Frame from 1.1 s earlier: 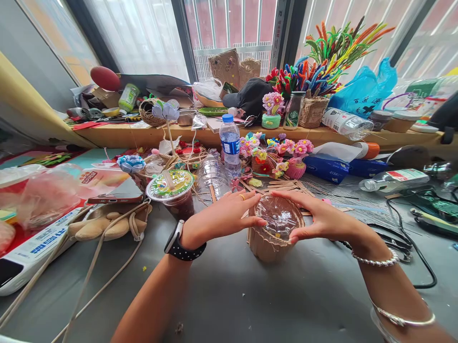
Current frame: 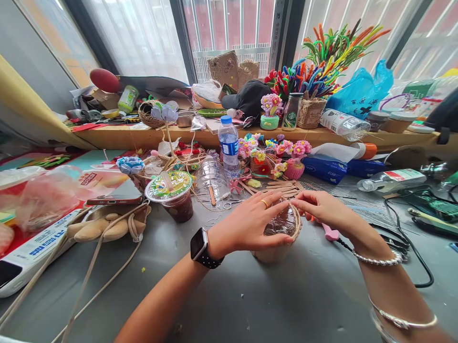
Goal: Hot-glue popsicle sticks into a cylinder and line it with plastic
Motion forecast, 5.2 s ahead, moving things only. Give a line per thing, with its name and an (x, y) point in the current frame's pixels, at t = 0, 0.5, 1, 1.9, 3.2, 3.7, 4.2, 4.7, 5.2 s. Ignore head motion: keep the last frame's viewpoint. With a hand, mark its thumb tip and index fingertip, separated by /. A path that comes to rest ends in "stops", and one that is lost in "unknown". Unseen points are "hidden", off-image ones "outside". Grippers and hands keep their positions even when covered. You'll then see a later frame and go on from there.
popsicle-stick cylinder with plastic lining: (275, 230) (275, 229) (276, 229) (267, 234) stops
pink hot glue gun: (328, 228) (328, 228) (328, 228) (328, 228) (326, 208) (325, 193) (335, 172) stops
piece of jute twine: (298, 219) (299, 220) (300, 221) (286, 231) stops
left hand: (295, 245)/(295, 205) (296, 244)/(296, 206) (295, 244)/(299, 209) (277, 249)/(289, 213) (275, 251)/(287, 214) (275, 252)/(287, 214) unknown
right hand: (290, 201)/(296, 210) (293, 209)/(298, 215) (299, 212)/(307, 218) (322, 225)/(333, 226) (312, 217)/(329, 223) (313, 201)/(324, 211) (320, 183)/(327, 191) (320, 183)/(324, 190) (323, 182)/(329, 190)

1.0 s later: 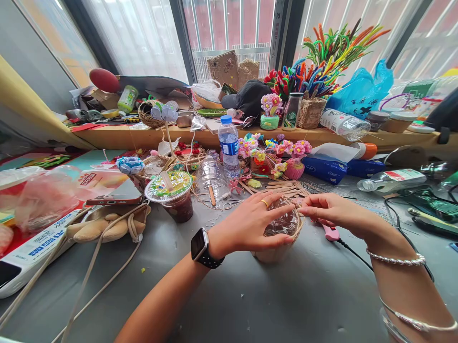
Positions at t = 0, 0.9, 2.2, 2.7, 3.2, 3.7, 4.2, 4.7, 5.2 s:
popsicle-stick cylinder with plastic lining: (276, 230) (267, 234) (266, 235) (266, 234) (266, 234) (265, 233) stops
pink hot glue gun: (328, 228) (328, 228) (326, 208) (325, 193) (335, 172) (335, 170) (339, 172) (357, 186) (365, 197)
piece of jute twine: (300, 221) (286, 231) (286, 232) (287, 231) (287, 230) (287, 228) (285, 229) (285, 224) (285, 224)
left hand: (295, 244)/(299, 209) (278, 249)/(289, 213) (275, 252)/(287, 214) (275, 252)/(287, 214) unknown
right hand: (299, 212)/(307, 218) (322, 225)/(333, 226) (312, 217)/(329, 223) (313, 201)/(324, 211) (320, 183)/(327, 191) (320, 183)/(324, 190) (323, 182)/(329, 190) (335, 196)/(339, 206) (338, 205)/(339, 213)

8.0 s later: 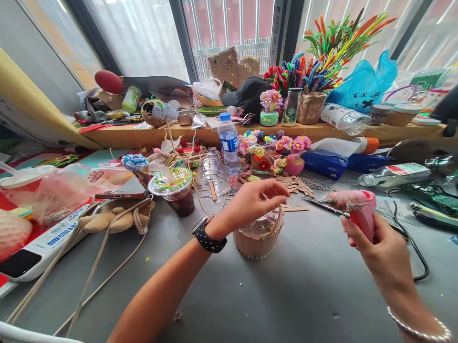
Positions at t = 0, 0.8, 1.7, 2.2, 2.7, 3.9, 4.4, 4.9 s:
pink hot glue gun: (357, 208) (331, 224) (333, 226) (335, 227) (338, 227) (342, 226) stops
piece of jute twine: (278, 217) (268, 225) stops
left hand: (287, 199)/(290, 198) (277, 212)/(269, 205) stops
right hand: (342, 219)/(353, 229) (316, 237)/(335, 246) (320, 239)/(335, 246) (325, 239)/(342, 252) (327, 240)/(343, 252) (331, 238)/(348, 252) (334, 238)/(351, 253) (337, 238)/(353, 253)

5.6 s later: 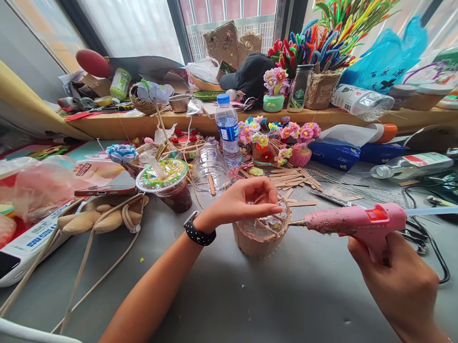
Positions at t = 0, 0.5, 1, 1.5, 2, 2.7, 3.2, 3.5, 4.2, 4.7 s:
right hand: (355, 239)/(377, 258) (355, 238)/(376, 255) (357, 237)/(376, 252) (355, 237)/(371, 246) (352, 235)/(366, 241) (350, 234)/(368, 245) (344, 234)/(369, 245) (352, 235)/(372, 248) (354, 235)/(367, 241) (354, 232)/(359, 226)

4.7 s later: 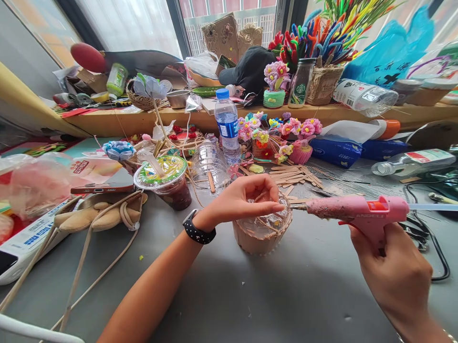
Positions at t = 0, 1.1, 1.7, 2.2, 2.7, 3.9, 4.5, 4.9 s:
pink hot glue gun: (366, 212) (362, 209) (363, 210) (360, 207) (357, 205) (359, 202) (338, 222) (347, 229)
piece of jute twine: (270, 226) (271, 225) (271, 225) (271, 226) (272, 226) (272, 227) (275, 221) (282, 218)
left hand: (287, 210)/(275, 204) (287, 211)/(275, 203) (285, 211)/(274, 204) (285, 211)/(274, 204) (286, 211)/(274, 205) (286, 213)/(274, 204) (285, 204)/(272, 201) (292, 204)/(297, 192)
right hand: (355, 230)/(360, 224) (345, 226)/(360, 232) (347, 226)/(361, 232) (346, 223)/(356, 224) (344, 221)/(357, 226) (347, 214)/(354, 209) (336, 225)/(342, 216) (280, 224)/(285, 216)

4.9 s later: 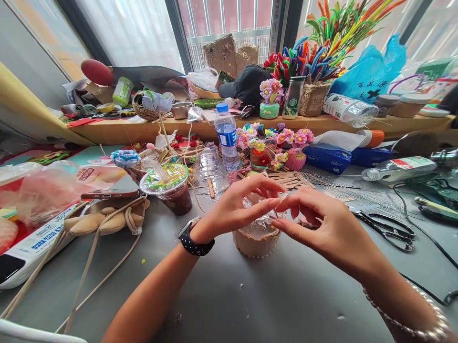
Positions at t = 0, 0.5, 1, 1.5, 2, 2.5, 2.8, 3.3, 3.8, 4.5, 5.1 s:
pink hot glue gun: (335, 229) (346, 238) stops
piece of jute twine: (276, 217) (284, 226) (288, 229) (287, 224) (289, 222) (288, 220) (288, 218) (287, 217) (287, 215) (286, 214) (288, 217)
left hand: (283, 205)/(288, 194) (283, 227)/(291, 191) (272, 248)/(264, 185) (266, 241)/(266, 184) (278, 235)/(281, 185) (275, 233)/(280, 188) (275, 233)/(281, 189) (274, 232)/(281, 189) (275, 232)/(282, 192) (275, 233)/(282, 193) (271, 244)/(284, 195)
right hand: (274, 223)/(279, 216) (290, 218)/(297, 225) (302, 225)/(307, 227) (300, 223)/(303, 226) (297, 220)/(301, 222) (294, 218)/(299, 220) (294, 217)/(299, 220) (291, 216)/(296, 218) (290, 215)/(294, 216) (289, 212)/(292, 215) (294, 214)/(298, 215)

